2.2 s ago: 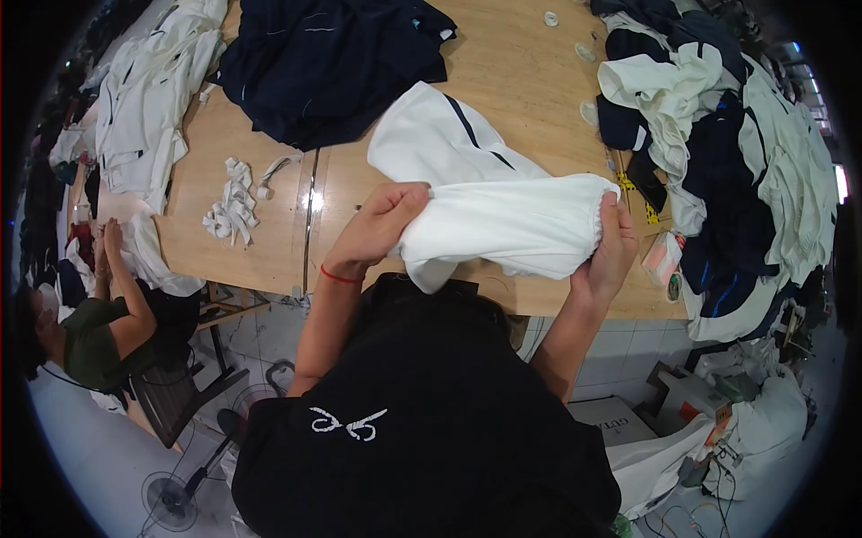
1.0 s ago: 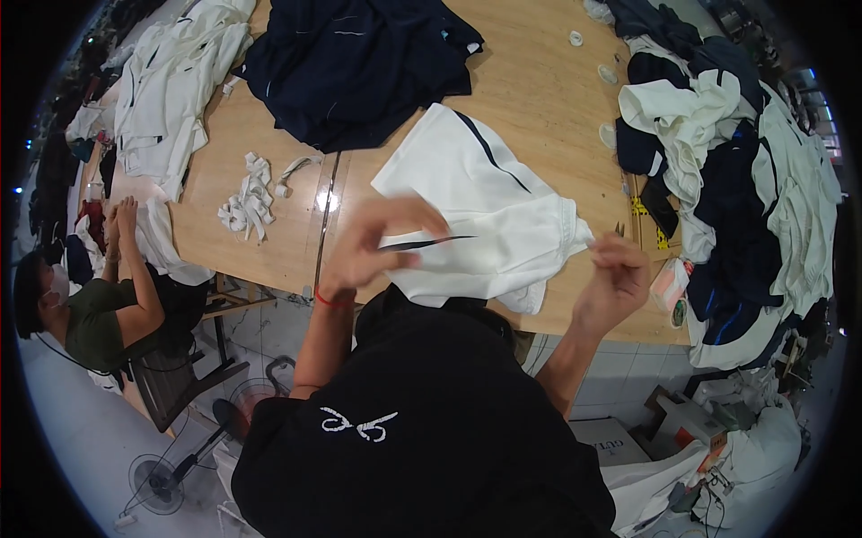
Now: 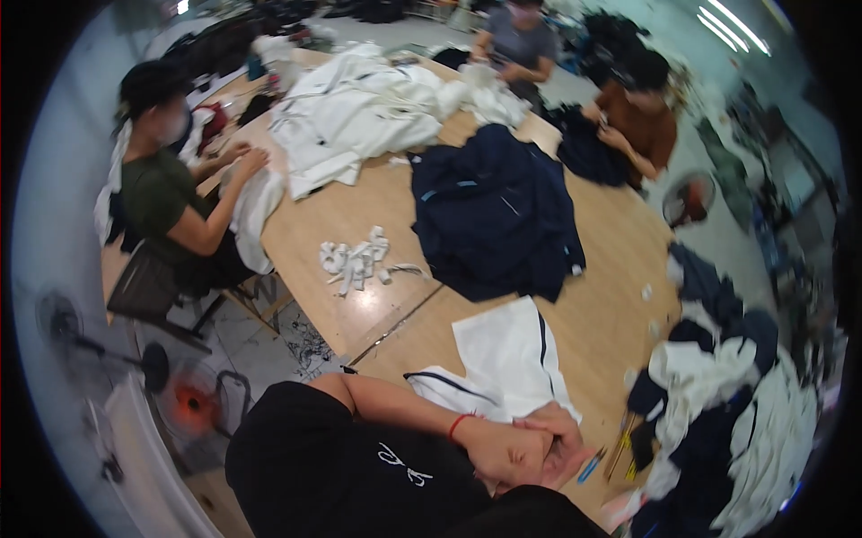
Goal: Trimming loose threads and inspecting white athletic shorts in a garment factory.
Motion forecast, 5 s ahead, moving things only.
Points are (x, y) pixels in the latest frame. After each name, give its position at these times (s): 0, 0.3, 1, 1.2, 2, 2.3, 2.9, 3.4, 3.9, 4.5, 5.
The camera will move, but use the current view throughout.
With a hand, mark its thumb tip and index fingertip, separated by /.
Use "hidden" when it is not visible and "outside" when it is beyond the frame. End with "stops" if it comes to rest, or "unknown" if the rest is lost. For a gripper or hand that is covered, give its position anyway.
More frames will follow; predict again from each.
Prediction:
left hand: (528, 488)/(491, 485) (537, 383)/(545, 415) (574, 421)/(542, 446) (573, 405)/(549, 451) (558, 332)/(591, 372) (550, 288)/(606, 340) (579, 324)/(612, 380) (572, 338)/(608, 373) (524, 435)/(527, 493) (506, 416)/(529, 490) (434, 469)/(496, 520)
right hand: (596, 453)/(525, 422) (600, 421)/(569, 394) (541, 439)/(484, 442) (526, 453)/(471, 455) (490, 485)/(451, 466) (469, 485)/(471, 455) (439, 449)/(429, 410) (465, 427)/(473, 384) (601, 397)/(547, 371) (639, 430)/(605, 395) (622, 413)/(568, 379)

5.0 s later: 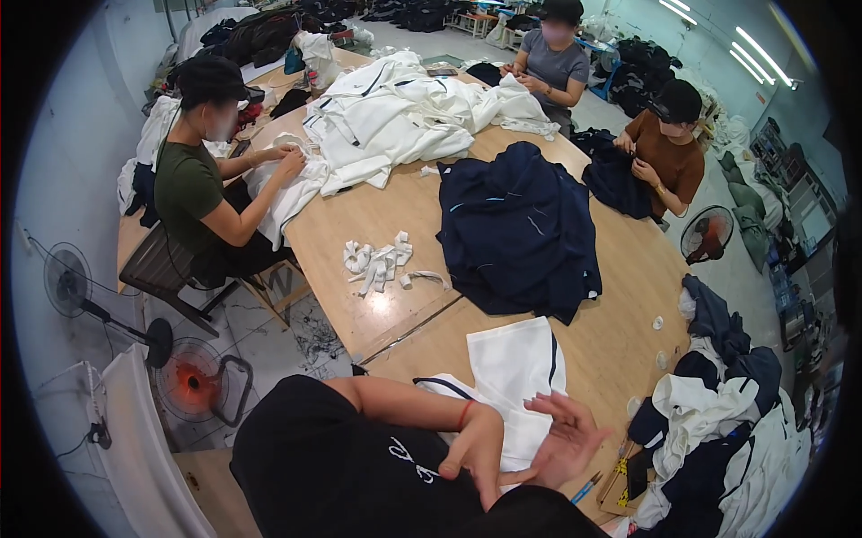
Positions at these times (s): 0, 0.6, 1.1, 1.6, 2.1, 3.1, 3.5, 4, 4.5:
white athletic shorts with navy stripes: (512, 397) (512, 397) (512, 397) (511, 405) (534, 401) (558, 386) (562, 384) (574, 391) (561, 398)
left hand: (435, 472)/(488, 530) (448, 480)/(554, 475) (493, 391)/(526, 397) (473, 391)/(480, 362) (508, 363)/(500, 367) (536, 396)/(532, 398) (513, 405)/(517, 400) (517, 416)/(514, 413) (509, 394)/(508, 395)
right hand: (623, 436)/(574, 398) (642, 463)/(627, 410) (611, 468)/(614, 467) (538, 462)/(575, 453) (610, 439)/(628, 424) (528, 430)/(537, 420) (536, 423)/(534, 413) (546, 420)/(538, 422) (555, 441)/(559, 421)

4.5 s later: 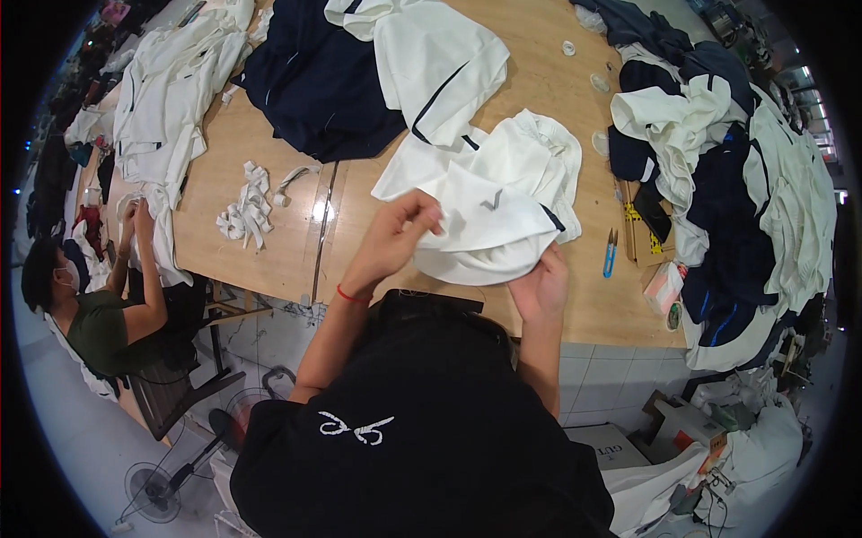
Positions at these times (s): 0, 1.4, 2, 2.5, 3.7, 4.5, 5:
white athletic shorts with navy stripes: (492, 202) (467, 219) (477, 204) (474, 194) (467, 194) (467, 177) (471, 180)
blue-handled thread snips: (610, 253) (610, 253) (610, 253) (610, 253) (556, 229) (495, 240) (495, 241)
left hand: (444, 225)/(446, 224) (345, 212)/(366, 212) (390, 245)/(419, 169) (411, 231)/(423, 167) (450, 196)/(455, 171) (455, 225)/(463, 193) (458, 226)/(468, 193)
right hand: (536, 236)/(525, 211) (590, 250)/(584, 225) (555, 248)/(572, 203) (551, 239)/(562, 204) (549, 235)/(560, 221) (476, 243)/(493, 233) (476, 243)/(493, 234)

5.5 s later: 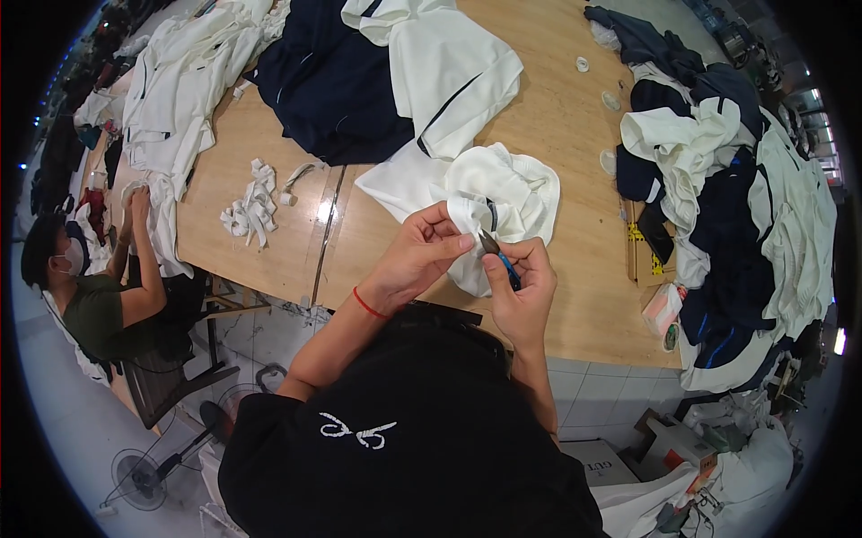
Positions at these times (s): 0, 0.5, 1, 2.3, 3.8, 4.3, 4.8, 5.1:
white athletic shorts with navy stripes: (485, 199) (486, 204) (484, 216) (496, 222) (551, 219) (549, 215) (520, 243) (519, 248)
blue-handled thread snips: (501, 260) (521, 259) (589, 263) (616, 313) (544, 286) (536, 262) (617, 282) (621, 284)
left hand: (468, 240)/(478, 208) (448, 241)/(457, 227) (471, 220)/(463, 210) (541, 303)/(561, 294) (509, 263)/(503, 241) (463, 222)/(475, 224) (422, 209)/(424, 229) (409, 210)/(427, 212)
right hand: (486, 253)/(499, 251) (510, 251)/(520, 248) (585, 263)/(589, 262) (636, 303)/(623, 294) (521, 278)/(523, 281) (505, 260)/(515, 263) (596, 279)/(604, 273) (601, 277)/(608, 268)

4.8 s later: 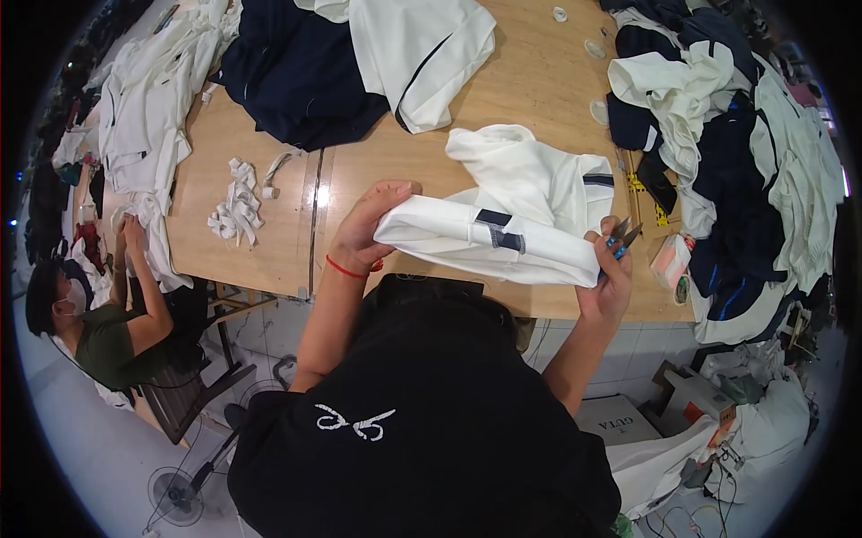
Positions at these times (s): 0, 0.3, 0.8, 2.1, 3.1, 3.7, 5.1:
white athletic shorts with navy stripes: (512, 208) (511, 214) (499, 202) (491, 206) (533, 155) (535, 182) (481, 212)
blue-handled thread snips: (621, 241) (625, 243) (586, 249) (595, 241) (616, 245) (536, 229) (653, 282)
left hand: (402, 185)/(408, 206) (388, 189)/(408, 188) (369, 173)/(373, 132) (379, 185)/(381, 145) (420, 171)/(423, 159) (446, 176)/(434, 179) (310, 159)/(324, 143)
right hand: (598, 240)/(606, 232) (603, 237)/(610, 227) (586, 238)/(579, 222) (571, 232)/(577, 223) (603, 232)/(602, 226) (524, 229)/(539, 222) (664, 270)/(660, 248)

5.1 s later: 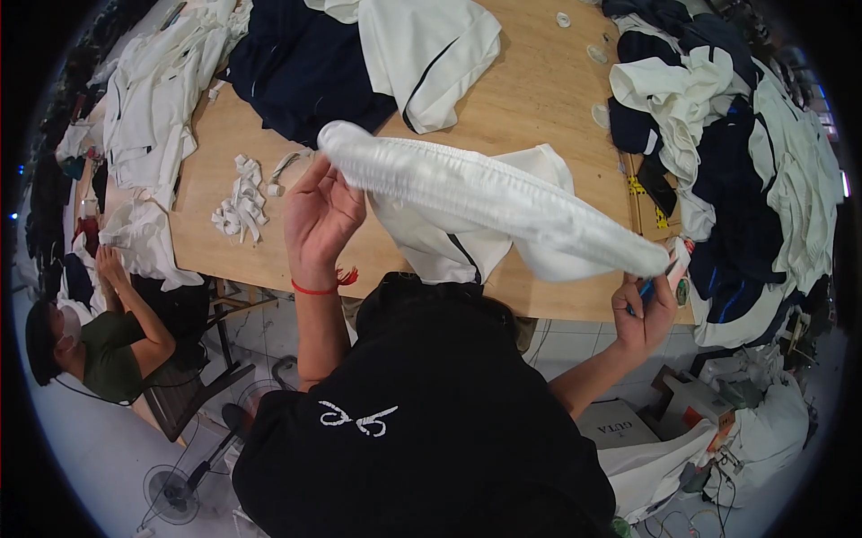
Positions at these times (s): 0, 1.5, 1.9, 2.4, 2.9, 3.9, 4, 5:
white athletic shorts with navy stripes: (485, 208) (506, 208) (528, 209) (534, 209) (536, 209) (545, 205) (544, 206) (495, 197)
blue-handled thread snips: (653, 280) (614, 249) (591, 256) (589, 236) (583, 237) (549, 238) stops
left hand: (318, 155)/(332, 138) (431, 190)/(432, 178) (520, 222)/(523, 212) (502, 214)/(504, 218) (501, 209)/(502, 218) (510, 225)/(516, 202) (509, 223)/(516, 198) (504, 204)/(508, 209)
right hand: (663, 268)/(660, 247) (612, 239)/(600, 204) (574, 243)/(567, 217) (562, 222)/(556, 208) (566, 217)/(569, 207) (528, 226)/(540, 217) (528, 227)/(539, 218) (528, 234)/(557, 225)

